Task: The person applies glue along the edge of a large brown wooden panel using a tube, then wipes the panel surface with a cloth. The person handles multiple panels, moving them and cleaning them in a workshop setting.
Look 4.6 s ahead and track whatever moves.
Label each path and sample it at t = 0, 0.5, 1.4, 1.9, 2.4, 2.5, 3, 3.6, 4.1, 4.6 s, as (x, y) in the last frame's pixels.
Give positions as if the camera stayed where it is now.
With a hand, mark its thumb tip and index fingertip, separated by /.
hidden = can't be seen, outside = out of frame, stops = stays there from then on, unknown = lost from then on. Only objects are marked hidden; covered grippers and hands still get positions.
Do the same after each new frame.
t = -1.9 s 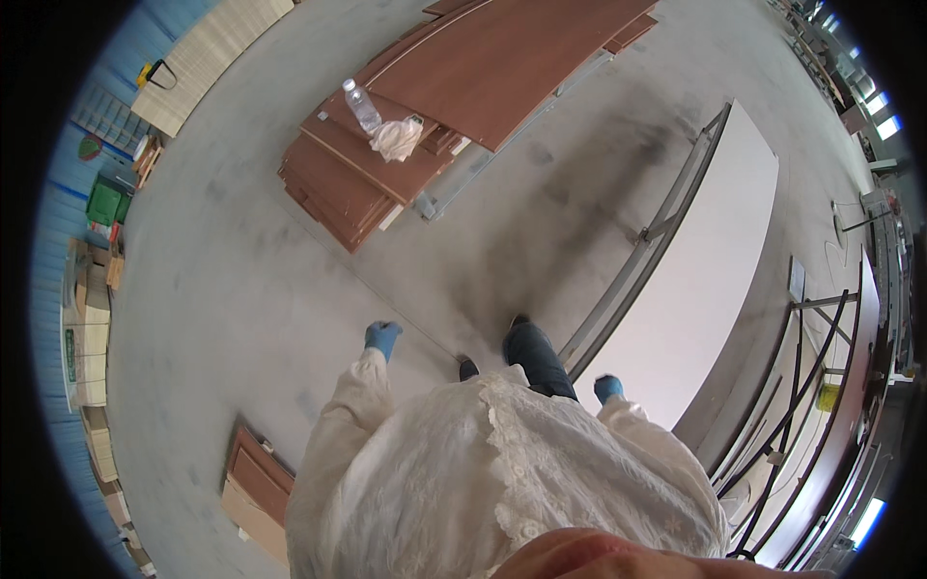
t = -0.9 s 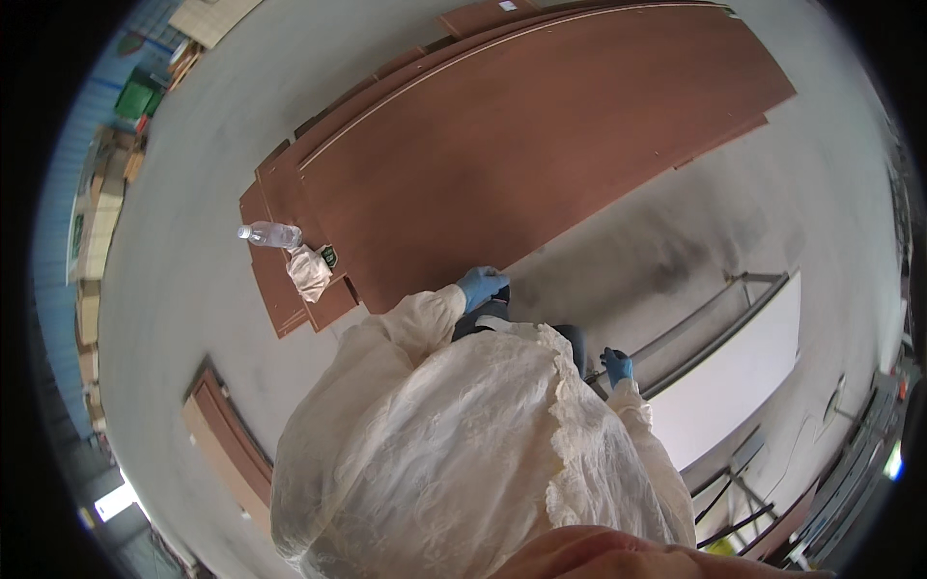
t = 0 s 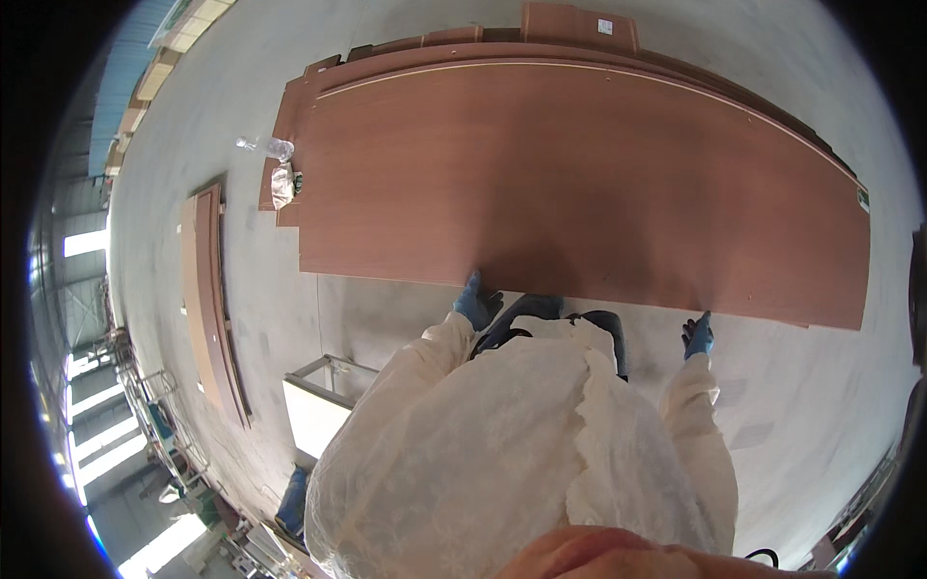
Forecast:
large brown wooden panel: (579, 185) (618, 194) (623, 190) (595, 194) (657, 229) (658, 227) (622, 231) (616, 252) (630, 267) (659, 271)
left hand: (475, 272)/(490, 278) (504, 273)/(516, 268) (506, 263)/(511, 264) (515, 280)/(517, 282) (528, 321)/(538, 317) (530, 328)/(541, 324) (537, 336)/(542, 331) (571, 372)/(581, 360) (578, 391)/(584, 374) (593, 429)/(601, 412)
right hand: (707, 311)/(696, 319) (744, 299)/(722, 293) (745, 297)/(727, 291) (749, 297)/(734, 293) (755, 313)/(737, 308) (757, 315)/(739, 310) (756, 308)/(739, 304) (771, 310)/(757, 305) (796, 312)/(787, 305) (857, 286)/(842, 280)

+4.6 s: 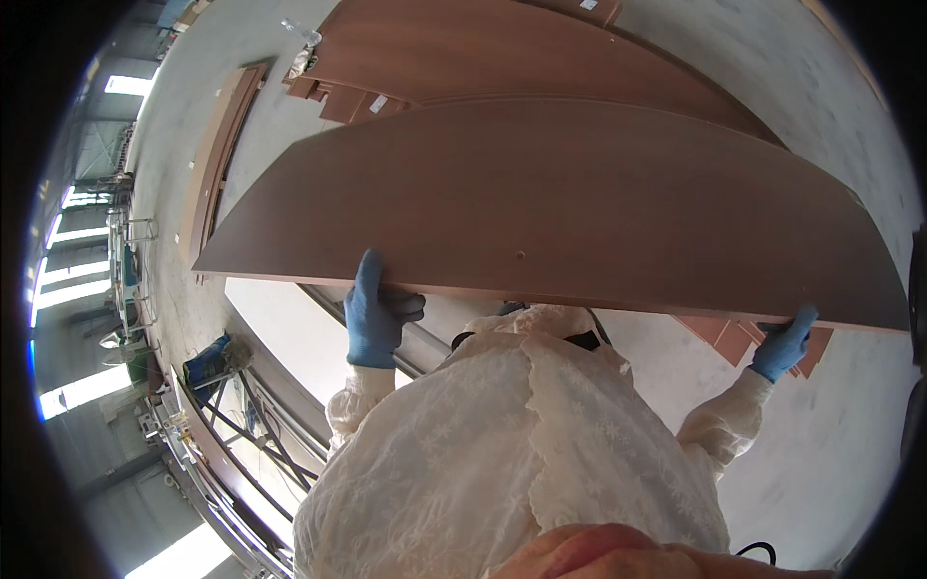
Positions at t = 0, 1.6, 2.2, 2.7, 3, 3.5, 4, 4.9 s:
large brown wooden panel: (558, 203) (563, 50) (573, 85) (577, 99) (568, 149) (554, 207) (577, 219) (500, 138)
left hand: (370, 257)/(401, 267) (288, 4)/(304, 57) (425, 111)/(445, 115) (466, 144)/(458, 138) unknown

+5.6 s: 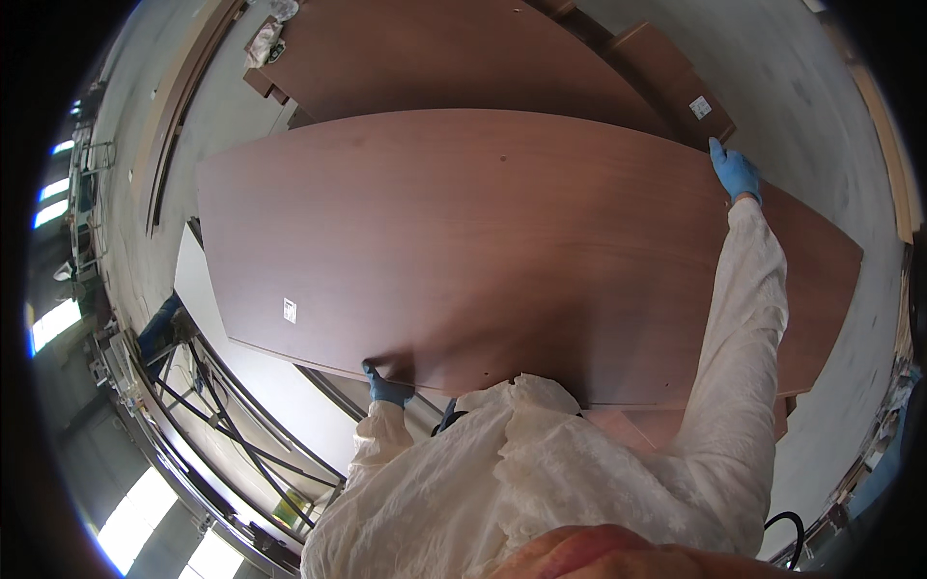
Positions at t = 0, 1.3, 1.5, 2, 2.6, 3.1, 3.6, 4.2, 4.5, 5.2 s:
large brown wooden panel: (514, 253) (514, 239) (509, 241) (433, 230) (394, 209) stops
white cloth rag: (264, 42) (264, 42) (264, 42) (264, 42) (264, 42) (264, 42) (260, 49) (262, 135) (240, 136) (259, 164)
left hand: (361, 360)/(401, 348) (367, 324)/(388, 319) (374, 323)/(389, 318) (317, 326)/(306, 325) (240, 126)/(229, 120) (282, 49)/(268, 41) (235, 57)/(252, 44) (250, 145)/(263, 135) (249, 160)/(260, 151) (258, 146)/(269, 134)
right hand: (711, 136)/(724, 158) (589, 247)/(621, 222) (592, 244)/(622, 220) (487, 218)/(515, 197) (386, 167)/(403, 145) (389, 170)/(400, 150) (298, 135)/(309, 107) (279, 125)/(296, 120) (253, 162)/(276, 135) (291, 151)/(295, 141)

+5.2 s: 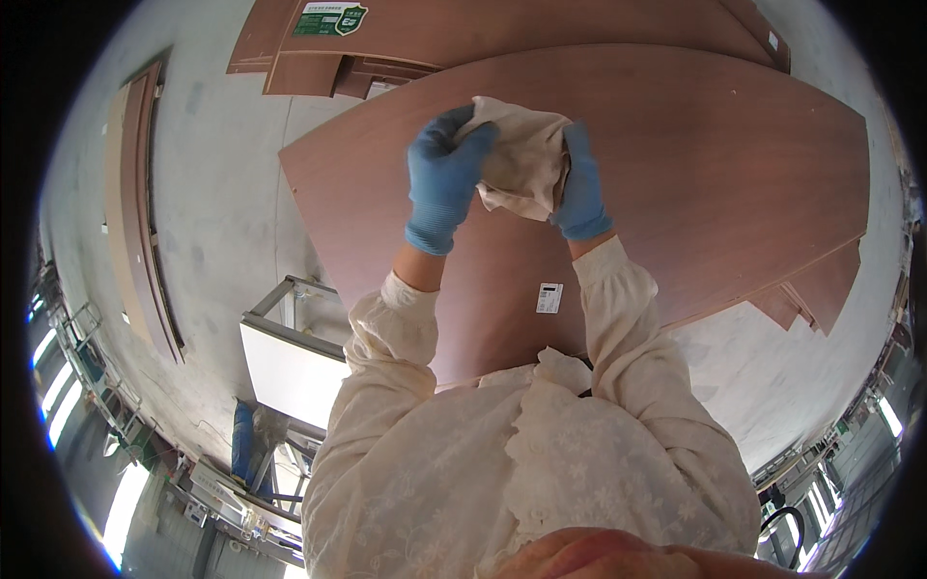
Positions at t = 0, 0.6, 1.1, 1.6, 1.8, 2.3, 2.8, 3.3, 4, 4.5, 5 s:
white cloth rag: (517, 156) (530, 137) (566, 107) (564, 103) (567, 103) (589, 118) (725, 263) (724, 292) (712, 286) (708, 282) (708, 266)
clear plastic bottle: outside outside outside outside outside (523, 169) (633, 313) (659, 357) (653, 349) (649, 343) (639, 316)
left hand: (489, 130)/(479, 111) (501, 120)/(444, 81) (357, 12)/(295, 22) outside outside (530, 176)/(523, 131) (641, 287)/(627, 271) (670, 322)/(657, 311) (671, 319)/(652, 314) (665, 314)/(647, 310) (657, 298)/(638, 279)
right hand: (565, 128)/(534, 116) (549, 142)/(523, 125) (580, 116)/(565, 103) (585, 124)/(569, 103) (582, 122)/(568, 109) (581, 121)/(571, 111) (716, 222)/(680, 226) (736, 254)/(709, 243) (719, 255)/(689, 241) (718, 249)/(692, 238) (716, 237)/(690, 222)

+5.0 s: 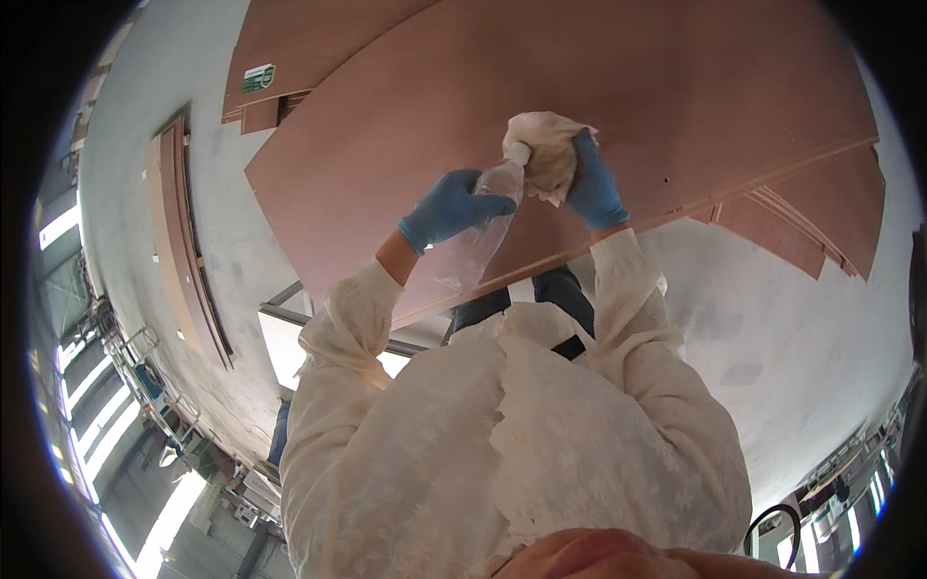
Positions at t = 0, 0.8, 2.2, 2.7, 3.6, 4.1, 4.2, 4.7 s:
white cloth rag: (546, 152) (458, 135) (545, 74) (406, 46) (252, 173) (312, 289) (281, 229) (385, 316)
clear plastic bottle: (475, 224) (318, 15) hidden (329, 9) stops
left hand: (505, 205)/(495, 195) (329, 6)/(310, 10) (312, 270)/(307, 275) (333, 326)/(347, 319) (356, 343)/(374, 330) (352, 356)/(375, 333) (360, 362)/(383, 339) (403, 378)/(424, 356)
right hand: (586, 129)/(555, 126) (441, 157)/(433, 135) (529, 86)/(528, 69) (383, 60)/(388, 40) (251, 185)/(244, 169) (320, 296)/(303, 292) (287, 242)/(278, 238) (401, 325)/(378, 325)

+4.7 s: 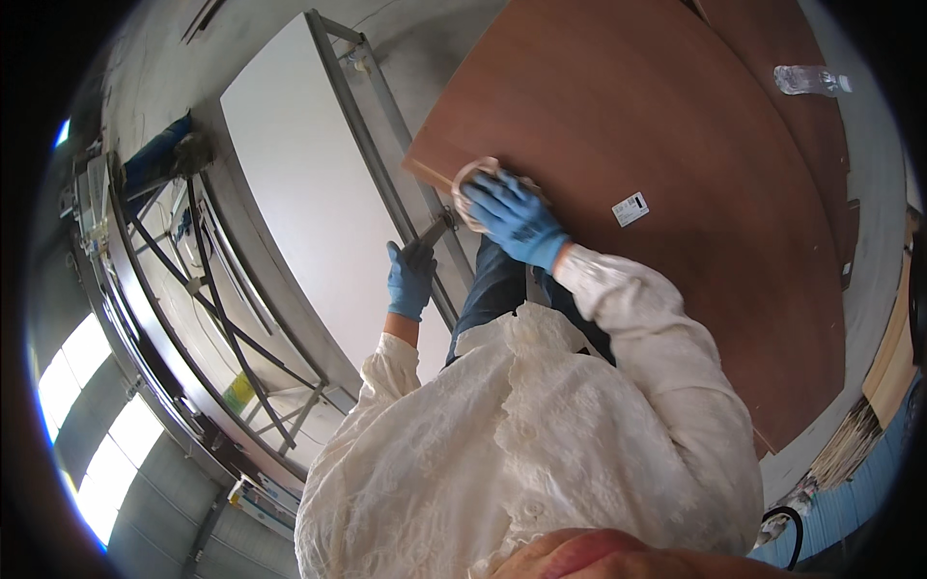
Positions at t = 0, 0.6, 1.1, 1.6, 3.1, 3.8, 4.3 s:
white cloth rag: (488, 193) (537, 225) (536, 230) (720, 376) (783, 445) (772, 399) (782, 444)
left hand: (388, 242)/(418, 239) (424, 237)/(439, 238) (446, 231)/(456, 239) (556, 306)/(549, 303) (792, 342)/(803, 330) unknown
right hand: (489, 218)/(472, 191) (536, 252)/(532, 231) (511, 252)/(516, 226) (715, 366)/(731, 365) (783, 440)/(788, 442) (765, 401)/(777, 397) (785, 436)/(790, 439)

